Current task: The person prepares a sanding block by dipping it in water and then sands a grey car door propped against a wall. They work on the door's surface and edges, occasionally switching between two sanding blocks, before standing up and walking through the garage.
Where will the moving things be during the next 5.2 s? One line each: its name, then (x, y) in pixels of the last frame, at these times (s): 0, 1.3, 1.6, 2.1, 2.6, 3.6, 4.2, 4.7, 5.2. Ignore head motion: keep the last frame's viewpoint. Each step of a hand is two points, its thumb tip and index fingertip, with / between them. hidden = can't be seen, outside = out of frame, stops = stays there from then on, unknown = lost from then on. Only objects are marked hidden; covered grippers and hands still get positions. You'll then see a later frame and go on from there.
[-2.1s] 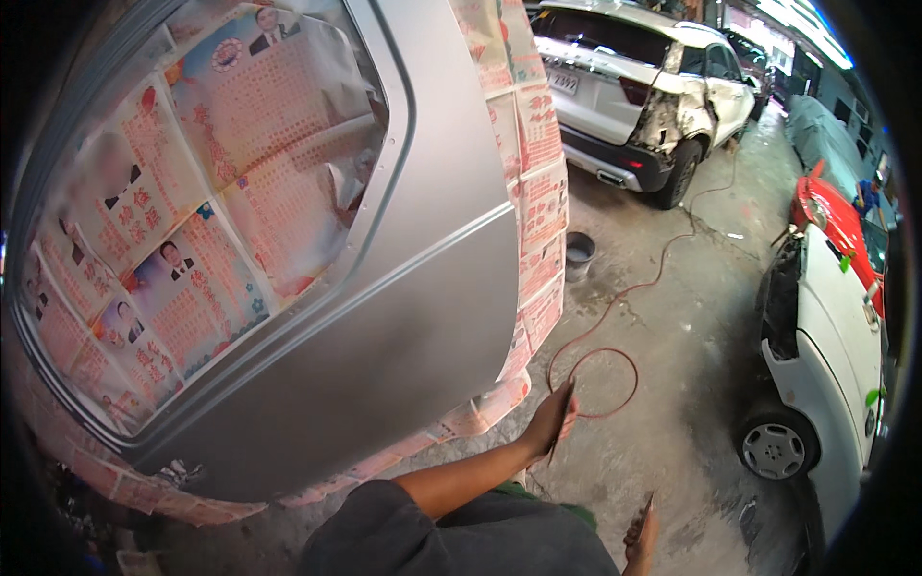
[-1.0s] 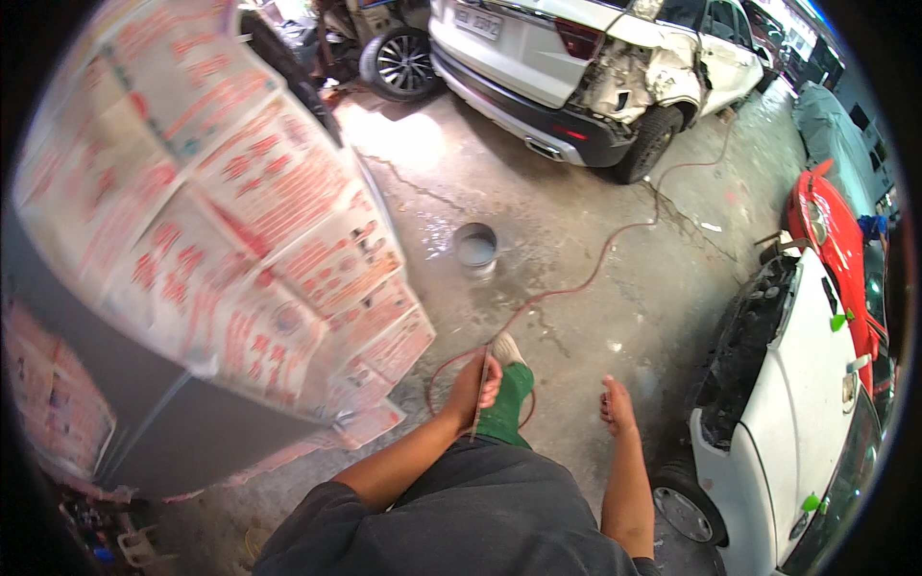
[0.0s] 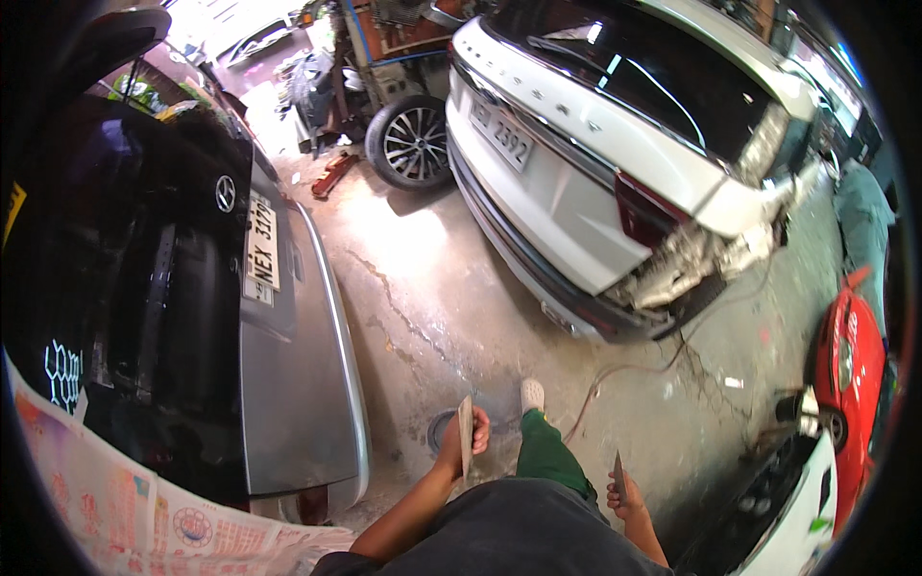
pink and dark grey sanding block: (465, 436) (328, 158) (310, 139) (284, 131) (269, 118) (228, 136) (201, 148) (207, 140) (217, 145)
pale pink sanding block: (619, 477) (415, 144) (376, 112) (324, 107) (302, 105) (241, 116) (213, 138) (210, 130) (202, 141)
left hand: (466, 408)/(481, 422) (316, 148)/(332, 152) (301, 133)/(315, 136) (274, 129)/(284, 130) (262, 118)/(271, 117) (222, 140)/(226, 137) (198, 151)/(196, 151) (204, 141)/(201, 143) (216, 142)/(216, 147)
right hand: (621, 470)/(610, 478) (410, 138)/(406, 149) (371, 109)/(370, 116) (317, 107)/(317, 114) (296, 105)/(297, 112) (236, 118)/(236, 123) (209, 136)/(208, 146) (206, 127)/(204, 140) (199, 139)/(197, 149)

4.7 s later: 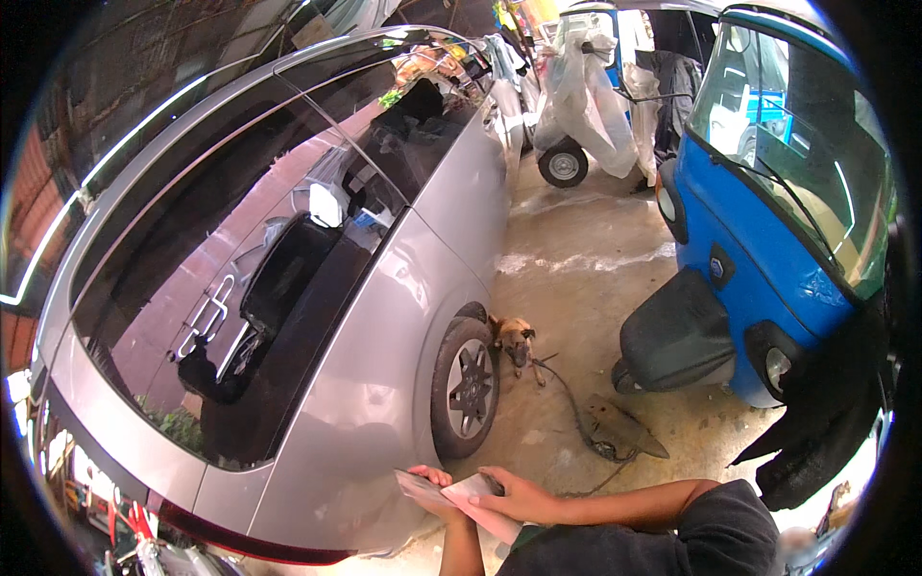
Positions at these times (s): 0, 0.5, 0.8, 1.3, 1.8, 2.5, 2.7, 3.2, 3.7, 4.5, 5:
pink and dark grey sanding block: (424, 490) (460, 503) (465, 479) (494, 468) (475, 484) (426, 480) (432, 501) (469, 497) (503, 492) (533, 484) (493, 531)
pale pink sanding block: (483, 507) (528, 449) (557, 417) (548, 473) (567, 455) (533, 480) (573, 464) (512, 479) (475, 516) (482, 553) outside
left hand: (408, 482)/(423, 466) (446, 508)/(451, 500) (458, 489)/(452, 476) (499, 479)/(493, 466) (472, 495)/(460, 482) (421, 493)/(404, 479) (435, 511)/(414, 497) (543, 511)/(533, 498) (489, 529)/(498, 521) (476, 559)/(479, 548) outside
right hand: (475, 499)/(485, 470) (538, 438)/(535, 419) (565, 426)/(562, 408) (566, 487)/(532, 487) (583, 459)/(570, 446) (547, 481)/(543, 474) (571, 461)/(573, 454) (535, 465)/(526, 465) (511, 523)/(508, 535) (557, 480)/(544, 471) (494, 533)/(492, 528)

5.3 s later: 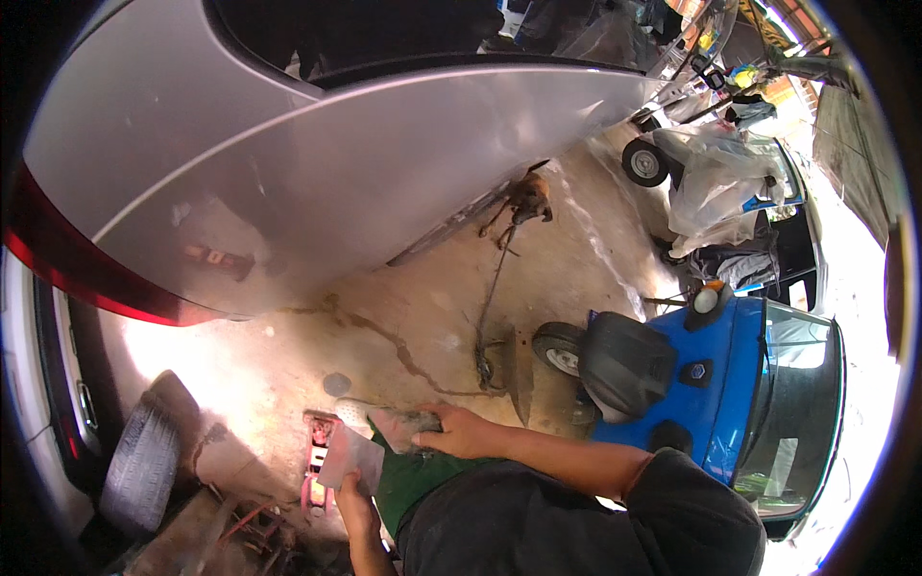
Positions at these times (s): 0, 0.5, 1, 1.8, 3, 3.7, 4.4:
pink and dark grey sanding block: (405, 429) (338, 405) (247, 429) (52, 453) hidden hidden hidden
pale pink sanding block: (351, 461) (302, 445) (264, 501) (73, 411) hidden hidden hidden
left hand: (354, 474)/(356, 463) (316, 463)/(325, 463) (272, 499)/(271, 490) (84, 427)/(82, 410) unknown
right hand: (418, 438)/(411, 417) (367, 412)/(338, 409) (273, 422)/(251, 420) unknown

